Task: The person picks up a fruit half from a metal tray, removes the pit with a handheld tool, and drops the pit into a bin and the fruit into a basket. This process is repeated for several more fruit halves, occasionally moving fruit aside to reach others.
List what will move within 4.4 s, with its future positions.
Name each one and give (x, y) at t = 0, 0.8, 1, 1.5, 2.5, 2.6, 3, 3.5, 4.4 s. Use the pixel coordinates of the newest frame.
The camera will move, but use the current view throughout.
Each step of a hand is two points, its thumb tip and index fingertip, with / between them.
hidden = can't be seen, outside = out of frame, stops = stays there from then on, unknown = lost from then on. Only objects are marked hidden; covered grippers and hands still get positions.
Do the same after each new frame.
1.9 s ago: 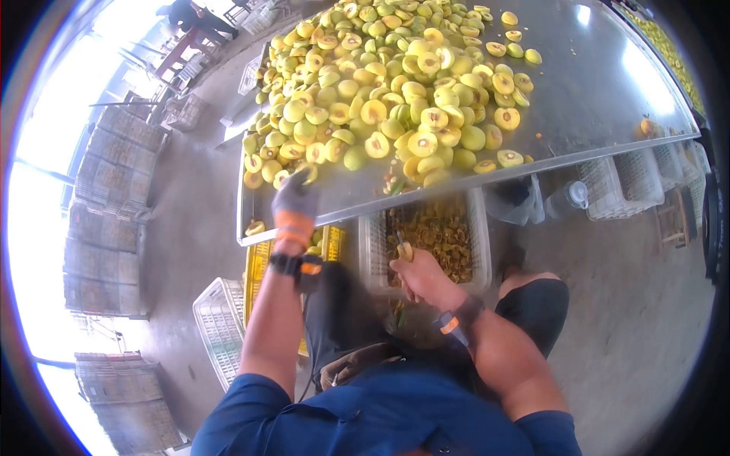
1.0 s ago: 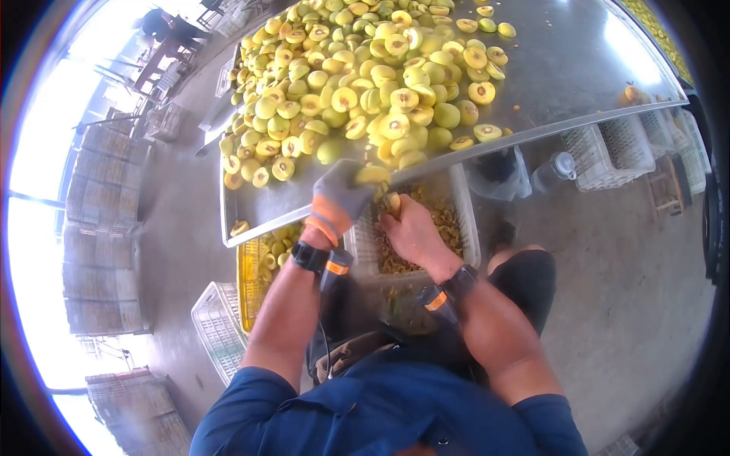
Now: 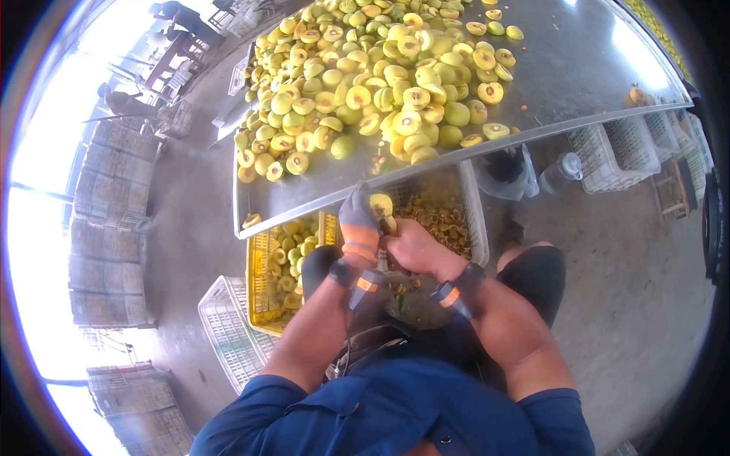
wooden-handled pitting tool: (388, 223) (384, 237) (377, 246) (373, 256) (396, 208) (398, 202) (404, 190) (400, 199) (387, 220)
yellow-green fruit half: (380, 205) (386, 216) (378, 223) (361, 221) hidden hidden hidden hidden hidden
yellow-green fruit half: (370, 124) (370, 124) (370, 124) (370, 124) (373, 125) (372, 129) (378, 171) (390, 182) (382, 203)
left hand: (365, 199)/(364, 182) (378, 200)/(390, 201) (361, 204)/(374, 206) (350, 209)/(356, 204) (375, 131)/(365, 122) (374, 133)/(365, 126) (380, 171)/(371, 161) (385, 188)/(384, 171) (376, 204)/(375, 176)
right hand: (381, 245)/(381, 251) (375, 258)/(385, 262) (372, 268)/(379, 269) (372, 277)/(376, 279) (388, 217)/(395, 221) (390, 208)/(397, 211) (397, 198)/(405, 197) (393, 211)/(400, 206) (380, 234)/(382, 248)

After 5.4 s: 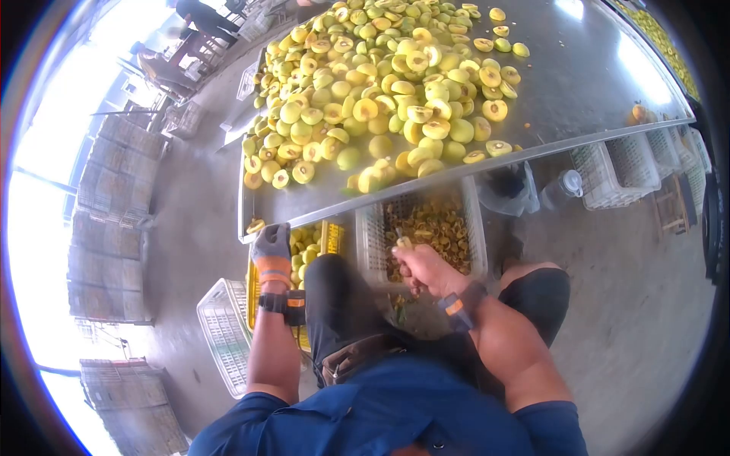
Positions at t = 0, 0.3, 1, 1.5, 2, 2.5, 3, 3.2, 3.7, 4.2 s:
wooden-handled pitting tool: (404, 242) (401, 236) (412, 204) (424, 216) (427, 212) (394, 231) (391, 245) (390, 246) (391, 249) (390, 252)
yellow-green fruit half: (370, 180) (370, 180) (388, 195) (390, 220) (381, 223) (377, 225) (379, 235) (381, 235) (385, 240) (385, 241)
left hand: (282, 227)/(278, 224) (359, 182)/(352, 163) (383, 200)/(384, 182) (384, 214)/(396, 207) (377, 209)/(390, 206) (377, 210)/(384, 204) (381, 221)/(387, 207) (384, 223)/(389, 210) (382, 233)/(388, 216) (386, 229)/(388, 222)
right hand: (396, 251)/(404, 266) (393, 245)/(397, 258) (394, 215)/(396, 206) (406, 230)/(405, 235) (415, 224)/(422, 217) (394, 245)/(401, 238) (385, 258)/(386, 252) (383, 263)/(382, 265) (383, 263)/(381, 259) (383, 266)/(383, 266)

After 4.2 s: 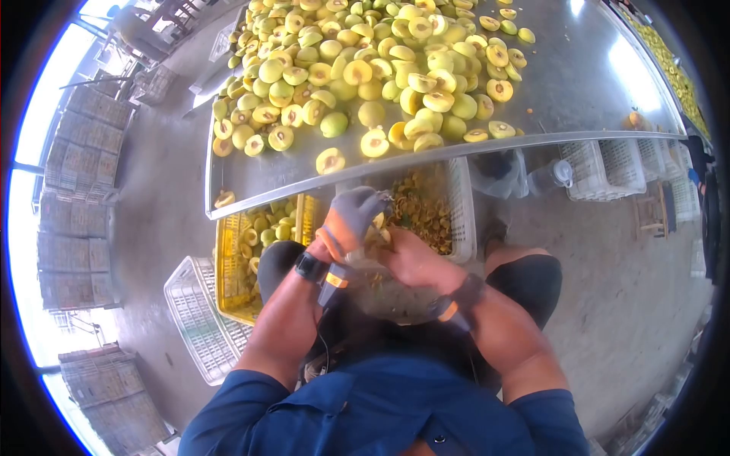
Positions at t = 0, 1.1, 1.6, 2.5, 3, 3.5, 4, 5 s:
wooden-handled pitting tool: (384, 235) (383, 234) (381, 246) (391, 231) (376, 220) (381, 200) (375, 222) (395, 216)
yellow-green fruit half: (331, 161) (331, 161) (331, 161) (331, 161) (334, 157) (363, 181) (362, 204) hidden
left hand: (380, 208)/(381, 199) (380, 203)/(381, 189) (387, 201)/(390, 202) (233, 210)/(231, 205) (335, 160)/(330, 146) (361, 190)/(355, 172) (354, 191)/(362, 175) (347, 152)/(336, 130)
right hand: (377, 251)/(375, 250) (369, 244)/(371, 252) (369, 264)/(371, 272) (380, 246)/(386, 253) (371, 235)/(377, 231) (379, 214)/(385, 208) (365, 237)/(377, 248) (385, 230)/(387, 239)

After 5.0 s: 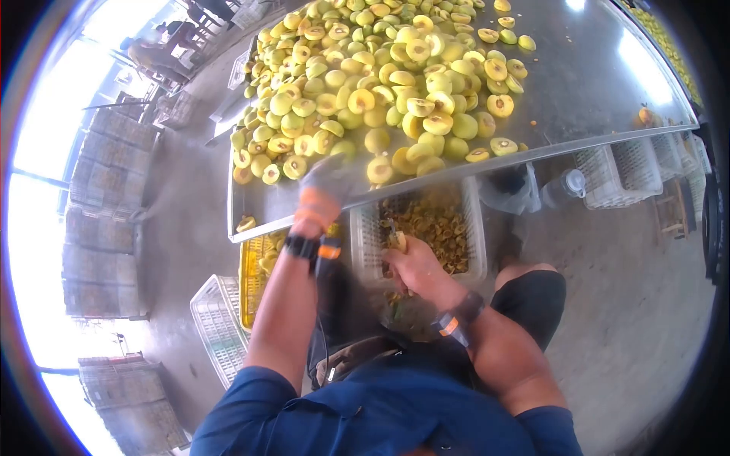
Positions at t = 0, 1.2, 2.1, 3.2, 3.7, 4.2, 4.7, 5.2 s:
wooden-handled pitting tool: (397, 239) (403, 223) (385, 254) (404, 221) (411, 222) (406, 222) (405, 221) (396, 233)
yellow-green fruit half: (380, 170) (391, 201) (385, 228) hidden hidden hidden hidden hidden
yellow-green fruit half: (378, 140) (378, 140) (378, 140) (365, 149) (396, 204) (392, 209) (390, 207) (385, 215)
left hand: (351, 181)/(341, 160) (384, 213)/(379, 199) (382, 213)/(388, 209) (363, 152)/(367, 135) (378, 203)/(394, 180) (383, 211)/(391, 199) (381, 206)/(390, 187) (382, 210)/(387, 197)
right hand: (387, 254)/(390, 262) (391, 240)/(387, 236) (379, 274)/(389, 280) (392, 235)/(392, 240) (403, 234)/(404, 230) (402, 239)/(410, 231) (403, 236)/(410, 228) (389, 247)/(387, 248)

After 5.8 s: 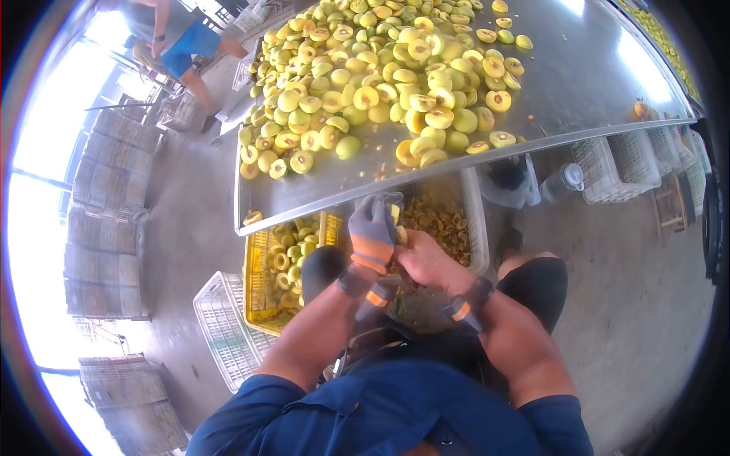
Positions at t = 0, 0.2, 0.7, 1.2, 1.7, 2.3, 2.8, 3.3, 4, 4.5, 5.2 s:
wooden-handled pitting tool: (400, 234) (401, 235) (399, 236) (391, 254) (400, 236) (395, 229) (397, 205) (393, 227) (392, 229) (388, 234) (388, 235)
yellow-green fruit half: (394, 214) (394, 215) (394, 214) (395, 233) (310, 232) hidden hidden hidden hidden hidden hidden
green fruit half: (348, 147) (348, 147) (348, 147) (348, 147) (348, 147) (351, 142) (381, 196) (383, 217) (382, 216) (383, 218) (393, 217)
left hand: (384, 204)/(389, 192) (387, 206)/(393, 196) (393, 208)/(396, 192) (398, 218)/(402, 205) (314, 229)/(310, 211) (356, 148)/(349, 135) (376, 199)/(380, 179) (379, 218)/(378, 199) (378, 221)/(373, 199) (378, 215)/(376, 198) (383, 200)/(384, 191)
right hand: (392, 247)/(388, 244) (393, 251)/(388, 255) (387, 253)/(392, 258) (380, 265)/(389, 272) (390, 250)/(398, 257) (385, 242)/(388, 244) (390, 219)/(396, 216) (393, 243)/(393, 235) (388, 241)/(391, 238) (386, 251)/(383, 255) (380, 253)/(389, 262)

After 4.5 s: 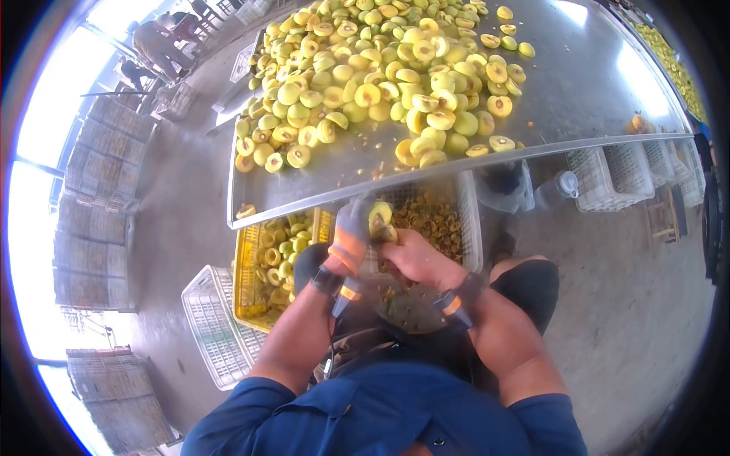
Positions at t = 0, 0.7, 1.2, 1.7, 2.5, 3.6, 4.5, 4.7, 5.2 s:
wooden-handled pitting tool: (387, 233) (387, 233) (398, 236) (404, 223) (409, 215) (406, 224) (414, 205) (413, 207) (410, 211)
yellow-green fruit half: (407, 153) (407, 153) (407, 153) (412, 146) (401, 193) hidden hidden hidden hidden
yellow-green fruit half: hidden hidden hidden hidden (409, 144) (409, 144) (406, 187) (404, 189) (399, 192)
left hand: (376, 213)/(375, 196) (382, 198)/(383, 189) (272, 203)/(277, 201) (411, 151)/(406, 136) (394, 202)/(405, 179) (377, 148)/(368, 130) (406, 192)/(407, 174) (403, 194)/(404, 177) (396, 196)/(403, 181)
right hand: (383, 249)/(380, 253) (379, 251)/(387, 261) (388, 250)/(396, 263) (391, 236)/(393, 242) (396, 229)/(400, 243) (395, 234)/(398, 245) (417, 220)/(423, 216) (414, 222)/(421, 217) (404, 225)/(408, 228)

